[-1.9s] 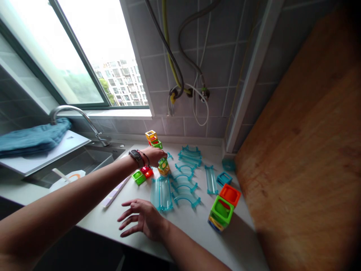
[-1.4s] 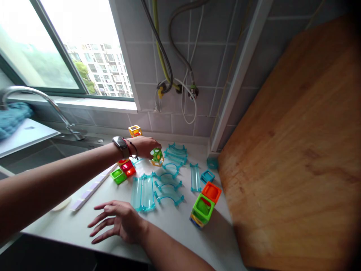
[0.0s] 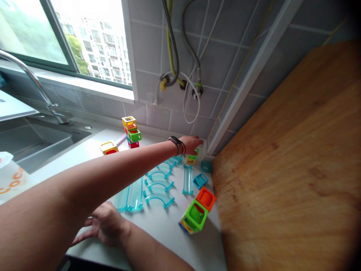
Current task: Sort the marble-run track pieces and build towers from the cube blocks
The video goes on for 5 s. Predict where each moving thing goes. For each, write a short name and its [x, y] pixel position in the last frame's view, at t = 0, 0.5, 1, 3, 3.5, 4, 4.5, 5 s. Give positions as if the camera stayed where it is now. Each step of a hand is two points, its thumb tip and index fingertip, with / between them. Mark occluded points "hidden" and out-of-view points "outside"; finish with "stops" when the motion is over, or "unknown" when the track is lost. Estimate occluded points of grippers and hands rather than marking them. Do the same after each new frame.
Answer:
light blue cube block: [201, 181] [204, 179] [197, 144] [194, 147] stops
lilac snake twist puzzle: [121, 141] [121, 141] [121, 141] [121, 141] [121, 141] [121, 141] [121, 141] [90, 167]
left hand: [197, 155]/[203, 146] [205, 186]/[203, 177] [196, 146]/[199, 139] unknown
right hand: [77, 218]/[70, 219] [79, 208]/[65, 215] [74, 220]/[69, 218] unknown

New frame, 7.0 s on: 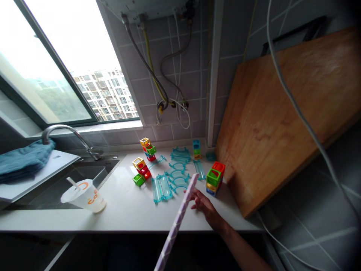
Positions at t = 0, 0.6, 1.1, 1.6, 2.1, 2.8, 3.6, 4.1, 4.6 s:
lilac snake twist puzzle: [177, 222] [173, 221] [172, 190] [173, 192] [171, 197] [171, 204] [170, 201] [170, 206] [168, 203]
right hand: [196, 198]/[187, 191] [168, 185]/[158, 195] [175, 158]/[166, 169] [180, 166]/[172, 176] [175, 173]/[170, 178] [174, 173]/[170, 173] [176, 171]/[171, 175] [173, 174]/[168, 181] [181, 165]/[169, 184]

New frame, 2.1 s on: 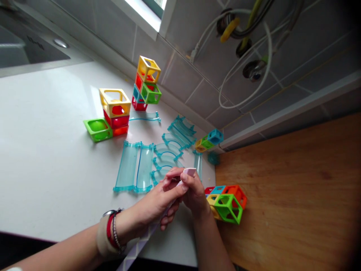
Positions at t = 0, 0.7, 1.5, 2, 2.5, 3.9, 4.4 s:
lilac snake twist puzzle: [158, 220] [151, 232] [155, 236] [148, 235] [149, 234] [155, 218] [146, 224]
left hand: [190, 182]/[184, 196] [189, 189]/[177, 200] [191, 190]/[184, 212] [187, 187]/[179, 205] [189, 191]/[182, 213] [182, 182]/[173, 208] [173, 183]/[162, 227]
right hand: [183, 174]/[169, 175] [183, 173]/[173, 165] [192, 178]/[176, 175] [177, 171]/[159, 175] [206, 171]/[162, 187] [182, 169]/[164, 174] [190, 184]/[164, 175]

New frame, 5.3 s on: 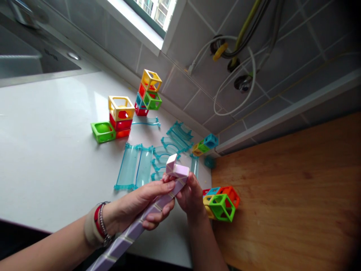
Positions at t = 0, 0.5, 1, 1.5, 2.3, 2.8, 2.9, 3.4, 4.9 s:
lilac snake twist puzzle: [148, 214] [147, 219] [148, 212] [146, 214] [173, 183] [177, 186] [180, 185] [175, 182] [168, 183]
left hand: [176, 182]/[174, 196] [182, 187]/[175, 195] [179, 180]/[178, 192] [176, 181]/[174, 208] [182, 196]/[176, 198] [181, 195]/[178, 193] [181, 195]/[179, 195] [178, 186]/[171, 196] [176, 191]/[165, 192]
right hand: [191, 172]/[171, 177] [175, 172]/[168, 181] [184, 170]/[174, 179] [179, 173]/[177, 188] [187, 168]/[186, 189] [194, 165]/[187, 182] [197, 164]/[189, 180] [189, 168]/[182, 182] [185, 172]/[179, 171]

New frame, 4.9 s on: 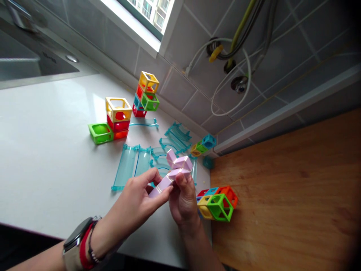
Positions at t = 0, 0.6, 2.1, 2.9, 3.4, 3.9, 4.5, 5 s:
lilac snake twist puzzle: [165, 184] [166, 184] [147, 216] [147, 213] [149, 212] [165, 189] [158, 205] [163, 188]
left hand: [173, 191]/[162, 193] [173, 181]/[170, 188] [175, 190]/[170, 208] [174, 186]/[174, 198] [177, 194]/[174, 202] [176, 199]/[171, 196] [182, 205]/[172, 217] [177, 194]/[171, 201]
right hand: [182, 173]/[176, 172] [176, 173]/[171, 174] [181, 176]/[168, 184] [178, 171]/[175, 184] [179, 173]/[174, 190] [181, 168]/[173, 183] [183, 172]/[164, 182] [177, 173]/[171, 170]

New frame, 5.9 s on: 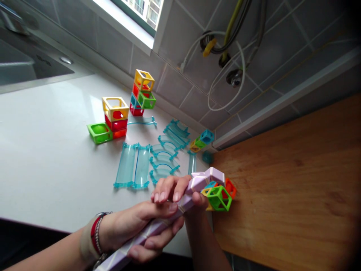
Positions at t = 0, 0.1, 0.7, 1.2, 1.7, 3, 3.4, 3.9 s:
lilac snake twist puzzle: [166, 218] [165, 212] [175, 190] [171, 201] [175, 191] [159, 216] [162, 212] [165, 202]
left hand: [176, 204]/[176, 231] [176, 197]/[179, 220] unknown
right hand: [194, 195]/[174, 199] [192, 186]/[176, 195] [190, 171]/[167, 183] [175, 193]/[159, 198] [152, 196]/[140, 182] [180, 197]/[176, 200] [174, 183]/[174, 187] [171, 213]/[161, 191]

